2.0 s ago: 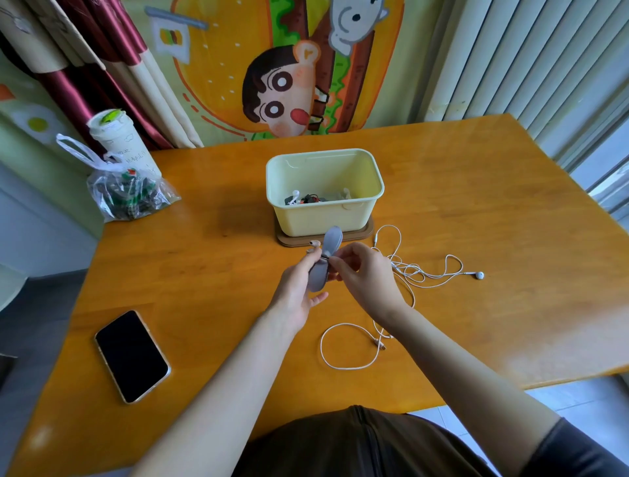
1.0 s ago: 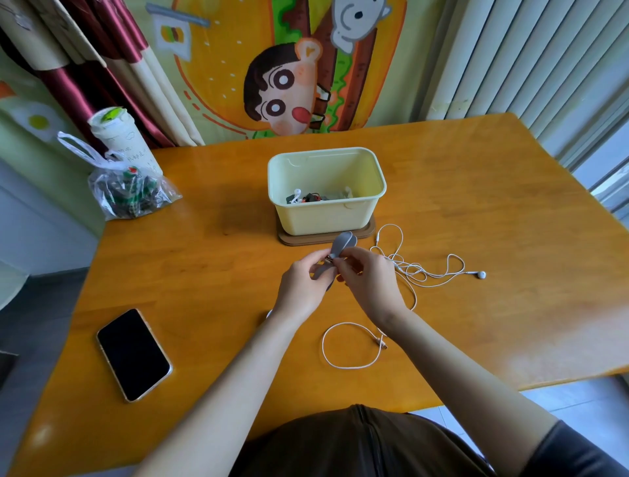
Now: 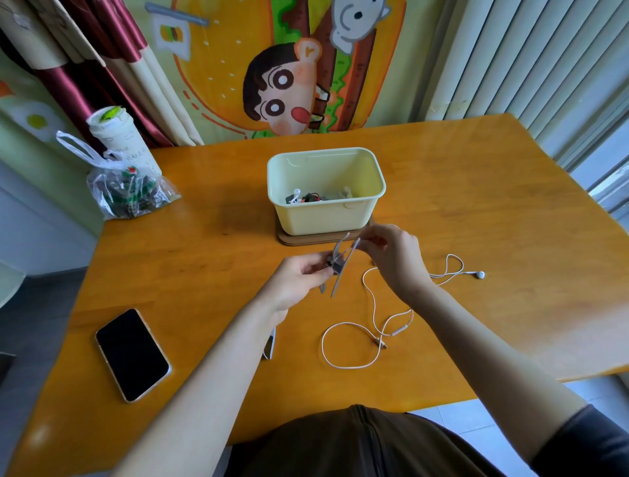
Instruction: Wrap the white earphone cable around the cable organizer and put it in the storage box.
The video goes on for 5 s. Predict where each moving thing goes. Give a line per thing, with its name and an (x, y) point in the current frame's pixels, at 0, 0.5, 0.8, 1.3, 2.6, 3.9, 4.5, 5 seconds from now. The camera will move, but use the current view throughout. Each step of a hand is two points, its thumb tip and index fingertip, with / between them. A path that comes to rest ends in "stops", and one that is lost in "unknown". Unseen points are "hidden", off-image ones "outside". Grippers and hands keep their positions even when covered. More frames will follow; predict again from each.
grey cable organizer: (337, 264) (316, 244) (314, 245) (311, 259) (309, 255) (321, 235) (322, 233) (312, 246)
pinkish white earphones: (375, 320) (375, 323) (374, 333) (372, 323) (361, 313) (366, 306) (360, 304) (360, 325)
left hand: (333, 270)/(344, 254) (318, 254)/(319, 243) (317, 254)/(318, 245) (305, 265)/(308, 256) (302, 263)/(304, 249) (322, 247)/(318, 227) (321, 247)/(320, 226) (305, 257)/(298, 235)
right hand: (357, 241)/(357, 241) (338, 255)/(335, 266) (333, 265)/(328, 275) (331, 258)/(332, 262) (328, 259)/(325, 269) (354, 237)/(350, 250) (343, 243)/(340, 256) (322, 261)/(317, 269)

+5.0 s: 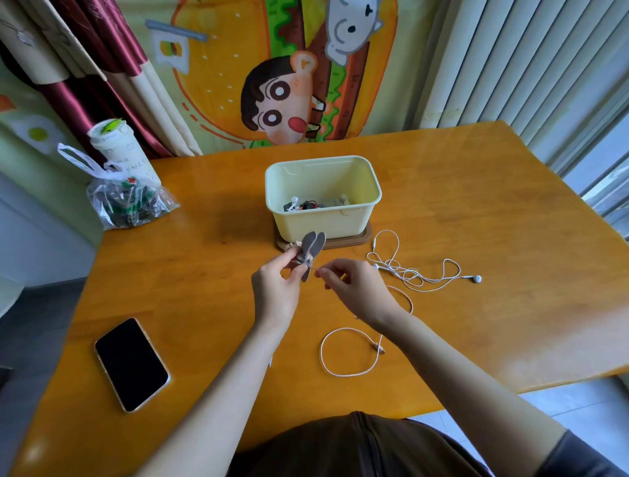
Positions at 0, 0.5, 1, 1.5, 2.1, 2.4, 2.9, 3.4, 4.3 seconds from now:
grey cable organizer: (310, 253) (327, 266) (336, 252) (303, 238) (323, 270) (341, 279) (317, 240) (312, 251) (336, 247)
pinkish white earphones: (359, 330) (384, 322) (369, 296) (343, 311) (376, 309) (387, 301) (356, 306) (338, 309) (339, 252)
left hand: (303, 263)/(296, 242) (318, 276)/(321, 247) (336, 263)/(338, 237) (306, 250)/(302, 235) (312, 277)/(315, 254) (331, 288)/(342, 263) (319, 253)/(322, 233) (310, 265)/(304, 246) (339, 259)/(341, 240)
right hand: (319, 267)/(315, 275) (342, 252)/(343, 254) (343, 242)/(340, 260) (328, 264)/(322, 276) (344, 261)/(338, 262) (352, 252)/(351, 254) (339, 249)/(334, 261) (322, 275)/(319, 281) (351, 245)/(345, 255)

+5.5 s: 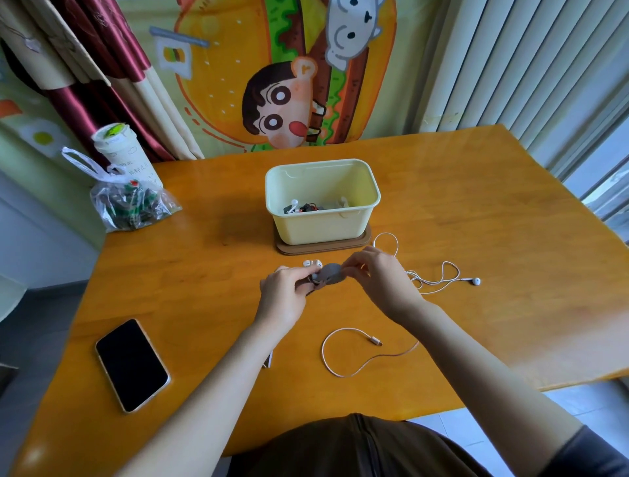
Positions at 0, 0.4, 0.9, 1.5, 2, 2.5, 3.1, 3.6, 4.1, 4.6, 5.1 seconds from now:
grey cable organizer: (327, 275) (326, 264) (306, 244) (313, 278) (329, 266) (306, 251) (314, 267) (331, 283) (317, 245) (309, 241) (307, 245)
pinkish white earphones: (316, 275) (326, 264) (310, 248) (301, 277) (328, 268) (304, 255) (305, 272) (327, 285) (315, 250) (312, 244) (312, 251)
left hand: (308, 280)/(318, 258) (326, 274)/(331, 254) (309, 257)/(304, 241) (292, 286)/(304, 266) (329, 277)/(333, 255) (306, 261)/(310, 242) (298, 275)/(301, 252) (318, 288)/(330, 260) (315, 259)/(321, 237) (310, 249)/(302, 229) (308, 256)/(303, 237)
right hand: (344, 267)/(343, 266) (340, 254)/(340, 266) (324, 279)/(316, 279) (331, 276)/(327, 276) (338, 254)/(341, 269) (323, 268)/(319, 276) (322, 283)/(313, 286) (343, 265)/(345, 269) (333, 256)/(329, 272) (322, 278)/(314, 281) (322, 275)/(312, 274)

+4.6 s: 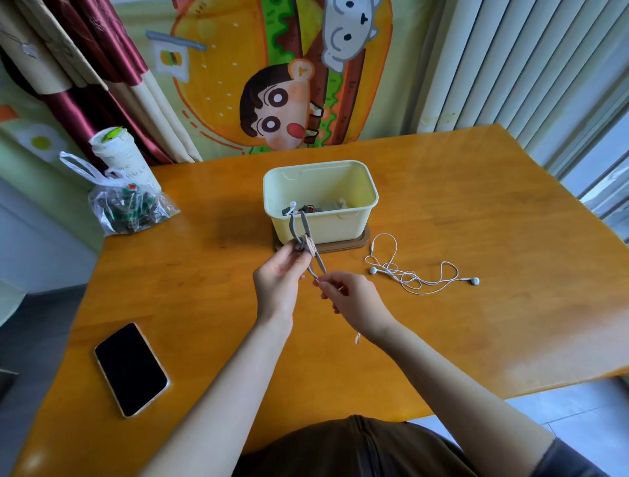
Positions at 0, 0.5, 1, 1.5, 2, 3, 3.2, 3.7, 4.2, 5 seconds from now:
grey cable organizer: (307, 243) (305, 246) (329, 276) (336, 277) (307, 238) (332, 289) (331, 275) (316, 266) (308, 258) (331, 293)
pinkish white earphones: (310, 246) (310, 252) (328, 278) (337, 280) (305, 241) (328, 292) (330, 279) (315, 269) (313, 265) (328, 281)
left hand: (308, 251)/(299, 231) (307, 258)/(301, 238) (320, 284)/(324, 259) (329, 286)/(338, 263) (303, 251)/(306, 233) (321, 297)/(332, 271) (328, 285)/(334, 266) (315, 276)/(319, 257) (307, 268)/(313, 253) (331, 288)/(310, 254)
right hand: (321, 279)/(313, 282) (320, 277)/(311, 275) (344, 258)/(343, 262) (355, 249)/(357, 261) (328, 272)/(322, 286) (349, 266)/(345, 271) (343, 258)/(350, 271) (328, 270)/(325, 286) (322, 290)/(317, 293) (339, 264)/(336, 264)

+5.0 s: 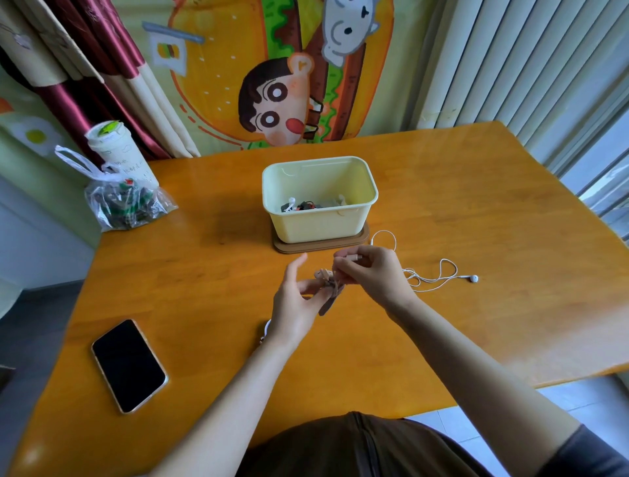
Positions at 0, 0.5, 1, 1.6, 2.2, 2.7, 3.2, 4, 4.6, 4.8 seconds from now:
grey cable organizer: (330, 290) (337, 307) (328, 296) (327, 275) (316, 256) (315, 253) (310, 252) (318, 254) (318, 251) (314, 255)
pinkish white earphones: (327, 278) (339, 300) (322, 294) (318, 271) (308, 249) (302, 248) (299, 246) (310, 248) (314, 251) (312, 253)
left hand: (330, 285)/(309, 251) (336, 307)/(341, 306) (339, 303)/(333, 297) (331, 272)/(332, 280) (317, 251)/(319, 249) (315, 245)/(319, 246) (307, 244)/(315, 249) (308, 244)/(320, 248) (311, 242)/(320, 242) (303, 236)/(317, 240)
right hand: (338, 261)/(336, 262) (336, 266)/(337, 263) (330, 261)/(333, 267) (331, 237)/(331, 237) (319, 245)/(316, 243) (319, 248)/(314, 244) (311, 253)/(320, 243) (318, 256)/(319, 240) (326, 245)/(321, 238) (325, 247)/(321, 243)

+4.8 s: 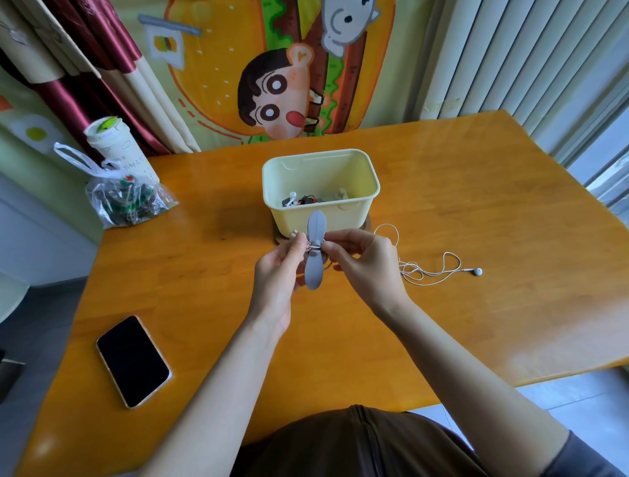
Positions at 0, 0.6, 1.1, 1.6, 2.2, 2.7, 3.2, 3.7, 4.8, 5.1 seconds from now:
grey cable organizer: (314, 250) (317, 249) (317, 254) (320, 251) (318, 245) (320, 232) (321, 172) (302, 203) (297, 199) (297, 199)
pinkish white earphones: (313, 248) (308, 244) (308, 251) (311, 249) (310, 239) (315, 227) (314, 170) (293, 201) stops
white earphones: (418, 270) (418, 270) (418, 270) (418, 270) (418, 270) (418, 270) (418, 270) (418, 270) (396, 231) (399, 247)
left hand: (303, 231)/(317, 235) (306, 244)/(318, 239) (307, 252)/(307, 247) (309, 252)/(309, 250) (309, 246)/(316, 236) (321, 237)/(311, 219) (291, 199)/(286, 184) (276, 214)/(280, 210) (292, 267)/(297, 256) (288, 294)/(293, 279)
right hand: (326, 242)/(321, 237) (325, 240)/(320, 238) (326, 245)/(321, 243) (329, 239)/(322, 241) (317, 246)/(320, 232) (322, 235)/(324, 226) (322, 173)/(322, 174) (302, 204)/(310, 210) (373, 260)/(372, 248) (379, 279)/(381, 274)

